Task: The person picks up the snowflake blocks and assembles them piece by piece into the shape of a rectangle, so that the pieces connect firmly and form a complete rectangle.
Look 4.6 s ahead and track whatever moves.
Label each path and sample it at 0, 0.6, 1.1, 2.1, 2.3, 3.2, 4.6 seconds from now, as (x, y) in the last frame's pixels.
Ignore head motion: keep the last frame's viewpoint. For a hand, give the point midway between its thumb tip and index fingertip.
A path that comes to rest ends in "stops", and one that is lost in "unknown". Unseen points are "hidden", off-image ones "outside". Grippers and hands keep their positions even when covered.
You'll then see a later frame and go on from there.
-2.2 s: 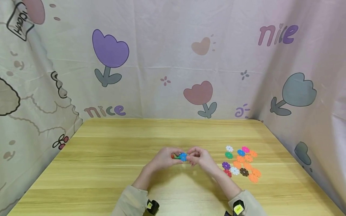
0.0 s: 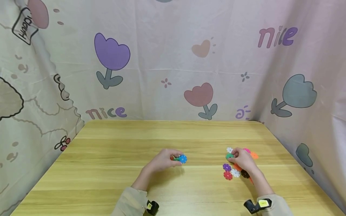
green snowflake block: (230, 157) (214, 156) (197, 157) (191, 158) stops
right hand: (228, 159) (212, 157) (194, 159) (187, 159) (186, 160) (186, 162) (196, 153)

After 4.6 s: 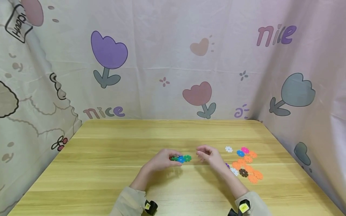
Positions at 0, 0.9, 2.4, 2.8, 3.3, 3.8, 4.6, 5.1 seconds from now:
white snowflake block: (229, 149) (228, 149) (200, 153) (195, 154) (193, 156) stops
right hand: (194, 152) (228, 146) (196, 154) (190, 154) (188, 156) stops

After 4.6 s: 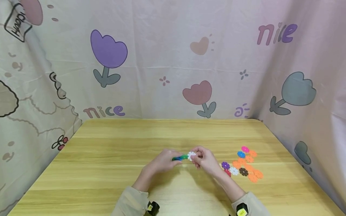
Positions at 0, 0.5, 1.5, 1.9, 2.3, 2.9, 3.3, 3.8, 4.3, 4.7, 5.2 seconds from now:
chain of linked snowflake blocks: (178, 158) (178, 158) (177, 169) (174, 169) (172, 167) stops
white snowflake block: (191, 156) (190, 156) (187, 152) (181, 149) (177, 148) (175, 146) stops
pink snowflake block: (245, 149) (245, 149) (245, 149) (245, 149) (245, 149) (245, 149) (245, 150) (245, 150) (245, 149) (243, 148) (222, 145)
left hand: (181, 162) (181, 161) (182, 155) (178, 152) (175, 149) (172, 147) stops
right hand: (187, 157) (186, 157) (185, 150) (181, 149) (187, 148) (216, 144) (238, 143) (244, 148) (244, 151) (240, 148) (218, 145)

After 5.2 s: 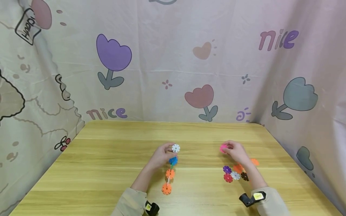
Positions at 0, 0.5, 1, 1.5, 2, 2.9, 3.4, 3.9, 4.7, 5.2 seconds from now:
pink snowflake block: (224, 148) (204, 150) (189, 151) (183, 149) (182, 148) (180, 148) (180, 149) (178, 152) stops
right hand: (220, 148) (200, 150) (186, 151) (181, 148) (180, 148) (178, 150) (178, 151) (177, 153) (180, 152) (195, 153)

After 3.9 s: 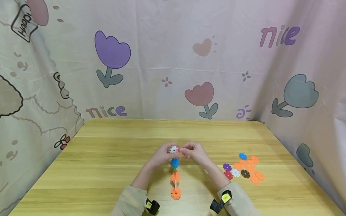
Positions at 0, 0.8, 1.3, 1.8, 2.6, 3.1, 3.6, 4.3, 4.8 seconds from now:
purple snowflake block: (227, 167) (227, 167) (227, 167) (227, 167) (227, 166) (227, 167) (222, 163) (200, 154) (188, 148)
right hand: (177, 151) (180, 151) (195, 151) (215, 154) (224, 169) (224, 169) (220, 164) (197, 155) (184, 150)

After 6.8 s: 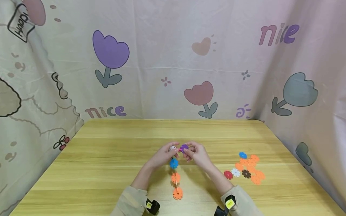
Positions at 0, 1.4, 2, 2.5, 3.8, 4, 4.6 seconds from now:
chain of linked snowflake blocks: (175, 171) (184, 172) stops
white snowflake block: (173, 148) (173, 161) stops
red snowflake block: (228, 175) (228, 175) (228, 175) (228, 175) (228, 172) (226, 168) (210, 157)
right hand: (180, 150) (180, 152) (192, 150) (213, 153) (224, 176) (221, 170) (206, 157)

